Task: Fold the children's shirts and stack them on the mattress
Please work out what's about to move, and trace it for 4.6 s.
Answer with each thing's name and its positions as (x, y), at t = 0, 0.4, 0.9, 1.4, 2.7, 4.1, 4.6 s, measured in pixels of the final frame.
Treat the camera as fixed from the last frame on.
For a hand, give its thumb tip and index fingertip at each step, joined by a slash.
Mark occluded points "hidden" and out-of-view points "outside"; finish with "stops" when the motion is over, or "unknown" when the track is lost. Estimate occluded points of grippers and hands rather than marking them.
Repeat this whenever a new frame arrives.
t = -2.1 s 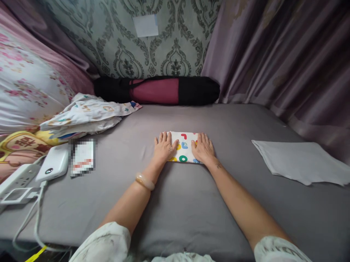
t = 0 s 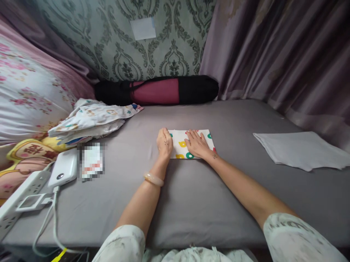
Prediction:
left hand: (164, 130)/(170, 132) (160, 129)/(166, 128) (141, 132)/(148, 128) (140, 134)/(147, 129) (146, 132)/(152, 129) (149, 130)/(155, 128) (166, 130)/(166, 127)
right hand: (186, 140)/(187, 133) (177, 140)/(179, 133) (169, 141)/(171, 133) (161, 143)/(164, 135) (187, 141)/(189, 133) (174, 151)/(174, 139) (194, 136)/(192, 130)

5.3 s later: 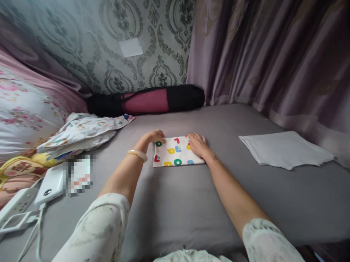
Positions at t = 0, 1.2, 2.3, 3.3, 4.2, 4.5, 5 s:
white shirt with colorful letters: (178, 151) (181, 122) (178, 145) stops
left hand: (165, 137)/(163, 133) (162, 123)/(166, 121) (178, 141)/(176, 134) (176, 139)/(172, 134) unknown
right hand: (191, 141)/(186, 135) (202, 125)/(195, 124) (182, 142)/(181, 133) (184, 140)/(183, 134) (174, 140)/(176, 133) (172, 142)/(175, 135) (164, 141)/(168, 135)

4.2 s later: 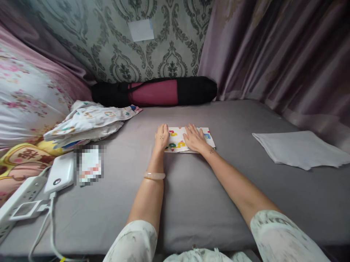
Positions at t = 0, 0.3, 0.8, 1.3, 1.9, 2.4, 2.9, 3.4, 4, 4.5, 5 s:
white shirt with colorful letters: (188, 140) (188, 140) (188, 140) (188, 140) (188, 140) (188, 140) (188, 140) (190, 140) (189, 140) (186, 140) (220, 140)
right hand: (186, 135)/(187, 127) (184, 137)/(185, 129) (175, 135)/(178, 128) (165, 137)/(168, 130) (187, 134)/(187, 127) (190, 136)/(190, 129) (197, 138)/(198, 132) (215, 135)/(214, 138) (208, 138)/(208, 140) (208, 140)/(206, 138) (249, 141)/(245, 139)

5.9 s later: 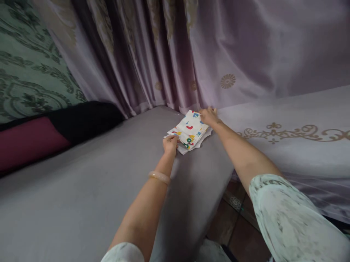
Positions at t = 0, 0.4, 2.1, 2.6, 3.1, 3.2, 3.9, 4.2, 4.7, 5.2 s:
white shirt with colorful letters: (190, 130) (189, 132) (172, 142) stops
left hand: (178, 135)/(178, 136) (179, 138)/(180, 142) (53, 213)/(51, 210) (48, 215)/(41, 210) (48, 214)/(40, 209) (46, 218)/(43, 211) unknown
right hand: (201, 115)/(199, 114) (203, 119)/(201, 120) (177, 134)/(177, 129) unknown

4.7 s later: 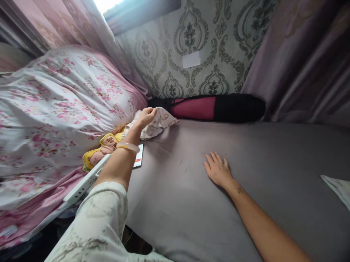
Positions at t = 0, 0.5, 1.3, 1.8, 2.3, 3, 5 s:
white lion-print long-sleeve shirt: (157, 121) (193, 141) (220, 161) (225, 169) (230, 171) (229, 171) (221, 126)
left hand: (157, 110)/(157, 116) (211, 133)/(205, 140) (225, 150)/(227, 147) (234, 150)/(234, 152) (227, 147)/(221, 155) (212, 155)/(209, 154) (193, 97)/(190, 94)
right hand: (206, 163)/(206, 156) (221, 146)/(220, 139) (241, 146)/(244, 151) (245, 152)/(242, 148) (241, 152)/(242, 155) (248, 159)/(249, 162) (268, 98)/(272, 101)

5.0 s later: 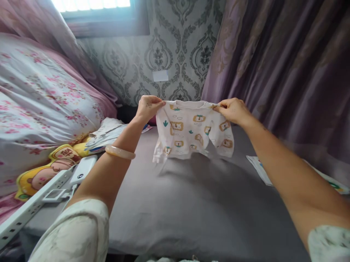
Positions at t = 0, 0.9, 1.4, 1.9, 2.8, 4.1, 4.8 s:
white lion-print long-sleeve shirt: (188, 129) (191, 130) (189, 139) (186, 179) (185, 164) (185, 167) (185, 163)
left hand: (165, 104)/(162, 102) (166, 103)/(166, 105) (154, 106)/(152, 106) (163, 140)/(160, 142) (166, 137)/(166, 138) (185, 145)/(179, 140) (193, 145)/(194, 141)
right hand: (211, 107)/(214, 109) (213, 108)/(220, 112) (223, 114)/(227, 117) (203, 143)/(209, 145) (197, 141)/(199, 141) (194, 137)/(194, 134) (216, 160)/(221, 160)

